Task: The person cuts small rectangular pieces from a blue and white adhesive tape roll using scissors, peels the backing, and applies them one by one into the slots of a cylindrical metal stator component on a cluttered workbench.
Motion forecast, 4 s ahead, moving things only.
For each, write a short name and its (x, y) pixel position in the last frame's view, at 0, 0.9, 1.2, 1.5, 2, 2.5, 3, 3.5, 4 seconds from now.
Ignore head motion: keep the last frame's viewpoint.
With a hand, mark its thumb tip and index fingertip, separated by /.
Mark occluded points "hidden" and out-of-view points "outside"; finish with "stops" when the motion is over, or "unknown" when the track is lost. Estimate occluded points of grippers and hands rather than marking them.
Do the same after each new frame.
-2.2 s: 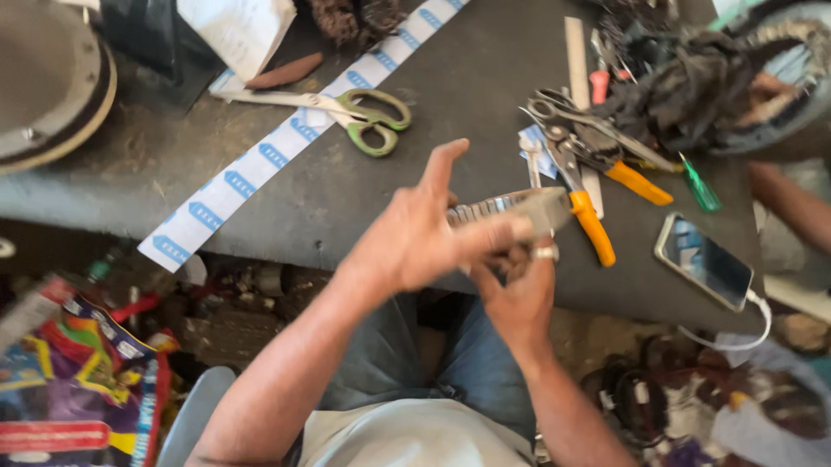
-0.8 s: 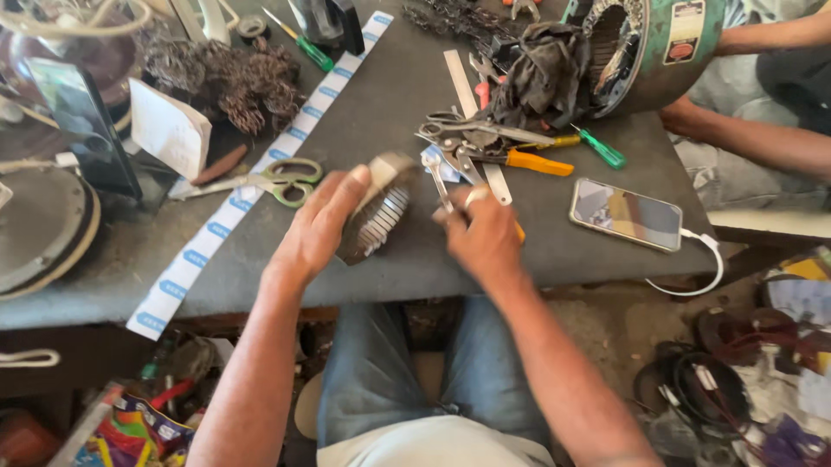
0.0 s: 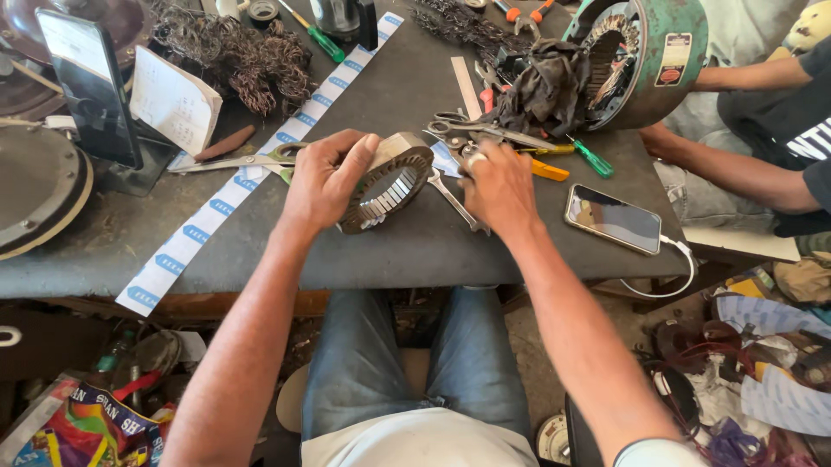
small blue-white tape piece: hidden (464, 204) (447, 275) (442, 287) (449, 288) (461, 299) (457, 279) (463, 287) (460, 289)
left hand: (371, 141)/(371, 147) (450, 266)/(444, 248) (446, 281)/(447, 278) (444, 290)/(448, 290) (446, 292)/(444, 280) (457, 304)/(459, 292) (451, 286)/(446, 274) (456, 295)/(452, 284) (452, 294)/(449, 285)
right hand: (461, 185)/(461, 175) (470, 217)/(474, 213) (467, 285)/(472, 267) (462, 294)/(460, 288) (469, 293)/(466, 287) (470, 298)/(469, 295) (475, 290)/(482, 254) (470, 293)/(486, 270) (472, 292)/(491, 263)

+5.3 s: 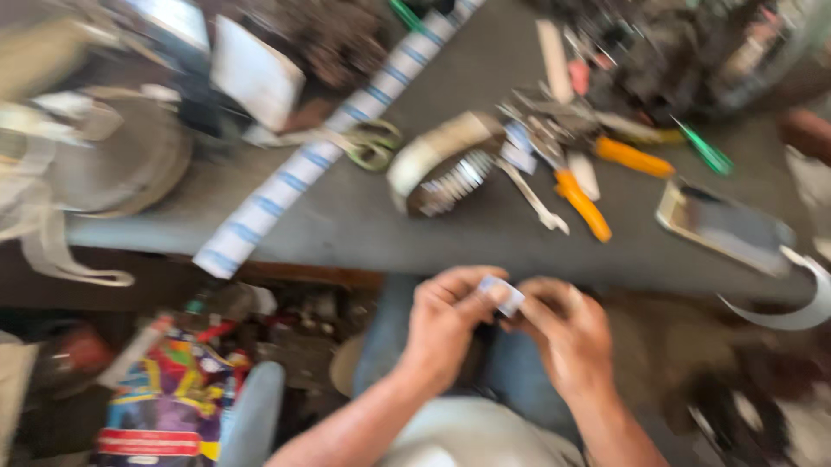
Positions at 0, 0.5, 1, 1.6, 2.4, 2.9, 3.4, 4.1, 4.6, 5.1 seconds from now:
small blue-white tape piece: (501, 294) (509, 304) (512, 291) (517, 299) (511, 293) (509, 274) (506, 258) (547, 185) (509, 174) (509, 174)
small blue-white tape piece: (518, 158) (518, 158) (518, 158) (518, 158) (518, 158) (518, 158) (518, 158) (551, 146) (599, 242) (529, 293)
left hand: (497, 292)/(503, 280) (511, 306)/(511, 291) (503, 300)/(500, 281) (512, 306)/(509, 295) (511, 296)/(509, 285) (510, 281)/(507, 270) (508, 259)/(506, 241) (548, 234)/(539, 213) (553, 264)/(539, 230) (530, 296)/(533, 280)
right hand: (526, 303)/(520, 300) (532, 305)/(530, 294) (537, 305)/(548, 264) (535, 303)/(563, 279) (534, 291)/(561, 276) (526, 290)/(545, 261) (552, 248)/(551, 231) (570, 150)/(571, 139) (604, 250)/(608, 248) (548, 300)/(544, 291)

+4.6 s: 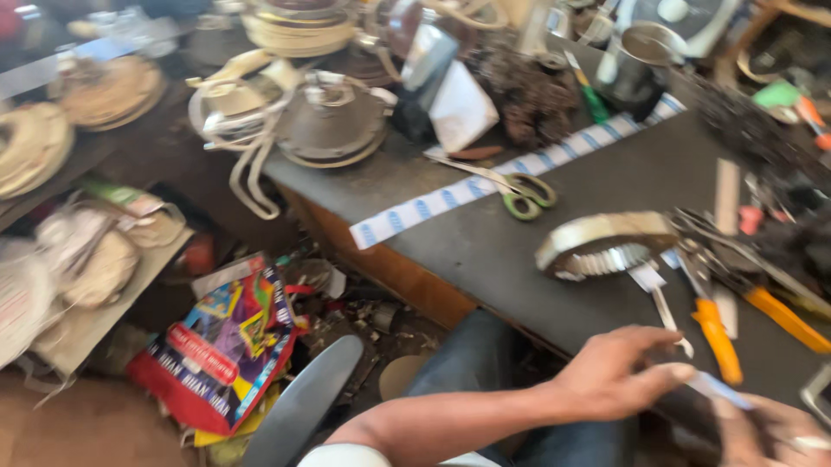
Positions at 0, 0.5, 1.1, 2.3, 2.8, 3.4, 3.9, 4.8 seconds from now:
small blue-white tape piece: (717, 388) (639, 393) (656, 422) (660, 421) (645, 406) (620, 389) stops
left hand: (681, 377)/(673, 340) (639, 396)/(644, 385) (642, 419)/(646, 407) (641, 421)/(643, 408) (626, 412)/(626, 400) (611, 392)/(611, 379) (615, 388)/(624, 376) (618, 386)/(617, 375)
right hand: (719, 399)/(724, 400) (653, 410)/(650, 400) (655, 431)/(654, 427) (654, 428)/(694, 406) (652, 419)/(695, 404) (638, 398)/(674, 393) (623, 397)/(653, 373) (635, 405)/(633, 396)

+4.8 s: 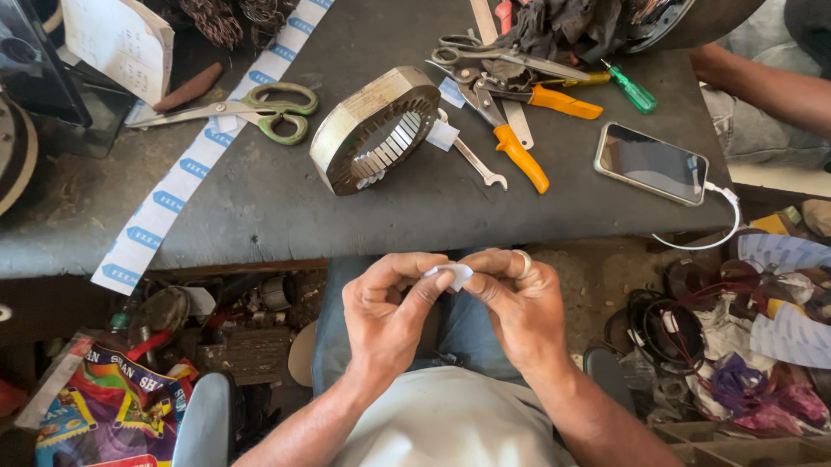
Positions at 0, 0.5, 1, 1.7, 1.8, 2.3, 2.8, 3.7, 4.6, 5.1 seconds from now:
small blue-white tape piece: (451, 274) (459, 268) (469, 275) (467, 273) (465, 273) (462, 266) (456, 249) (427, 180) (437, 172) (443, 168)
small blue-white tape piece: (452, 92) (452, 92) (452, 92) (452, 92) (452, 92) (452, 92) (452, 92) hidden (554, 200) (474, 279)
left hand: (445, 276)/(441, 265) (447, 278)/(441, 260) (456, 284)/(450, 271) (462, 286)/(457, 273) (464, 286)/(459, 274) (459, 275)/(454, 263) (454, 261)/(447, 246) (457, 232)/(454, 199) (478, 224)/(469, 172) (476, 278)/(479, 263)
right hand: (469, 279)/(464, 272) (486, 281)/(489, 250) (480, 283)/(498, 237) (488, 276)/(513, 241) (488, 275)/(512, 239) (486, 256)/(508, 238) (466, 260)/(490, 233) (467, 104)/(455, 96) (574, 208)/(577, 208) (498, 281)/(495, 267)

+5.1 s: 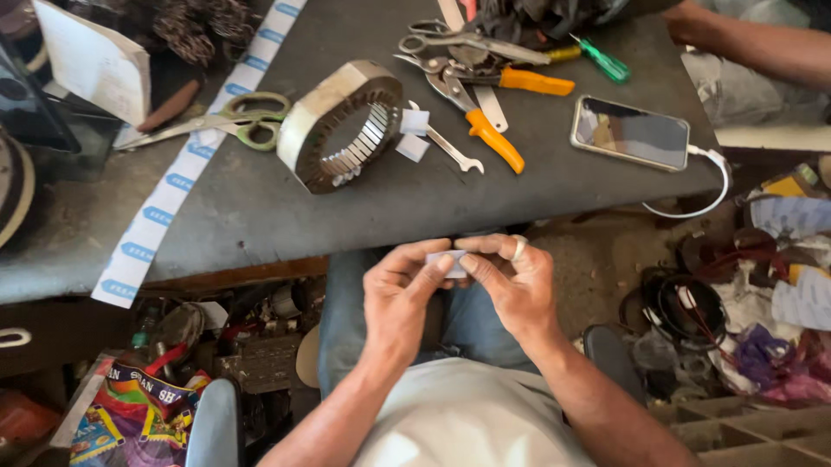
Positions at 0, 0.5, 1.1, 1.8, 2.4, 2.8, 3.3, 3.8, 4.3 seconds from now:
left hand: (443, 260)/(447, 245) (443, 273)/(439, 253) (448, 279)/(445, 256) (443, 277)/(437, 254) (450, 278)/(446, 260) (447, 279)/(442, 263) (432, 277)/(423, 261) (448, 272)/(443, 260) (444, 278)/(443, 256)
right hand: (467, 261)/(464, 248) (463, 277)/(460, 266) (472, 266)/(470, 255) (471, 270)/(484, 210) (468, 272)/(491, 227) (466, 270)/(498, 225) (458, 272)/(483, 221) (464, 269)/(491, 220) (465, 268)/(461, 249)

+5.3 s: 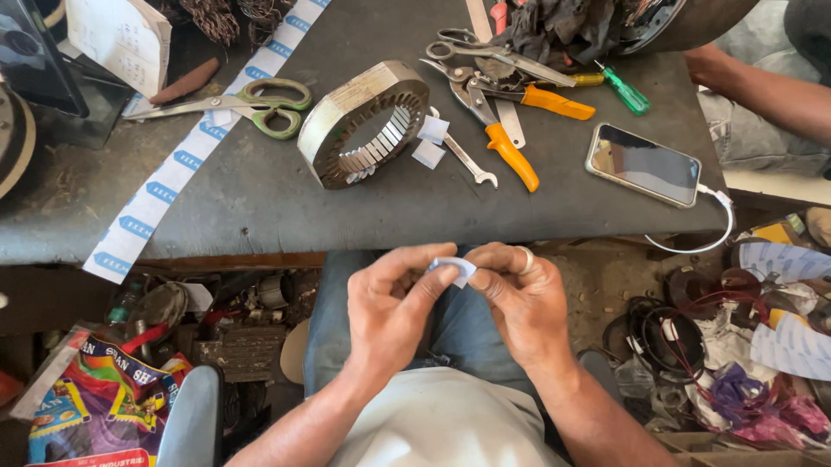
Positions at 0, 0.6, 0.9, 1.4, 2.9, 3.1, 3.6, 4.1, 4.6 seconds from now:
small blue-white tape piece: (453, 269) (453, 269) (446, 261) (455, 265) (445, 248) (448, 255) (417, 201) (418, 202) (420, 194)
left hand: (450, 271)/(448, 250) (437, 271)/(439, 248) (437, 265)/(432, 246) (447, 272)/(441, 259) (437, 255)/(429, 247) (444, 261)/(436, 252) (413, 217)/(417, 203) (412, 223)/(423, 202) (434, 247)/(428, 195)
right hand: (472, 275)/(470, 265) (471, 272)/(468, 256) (462, 277)/(481, 219) (464, 276)/(488, 230) (461, 265)/(496, 213) (457, 267)/(486, 228) (464, 141)/(459, 91) (462, 149)/(463, 102) (480, 188)/(455, 150)

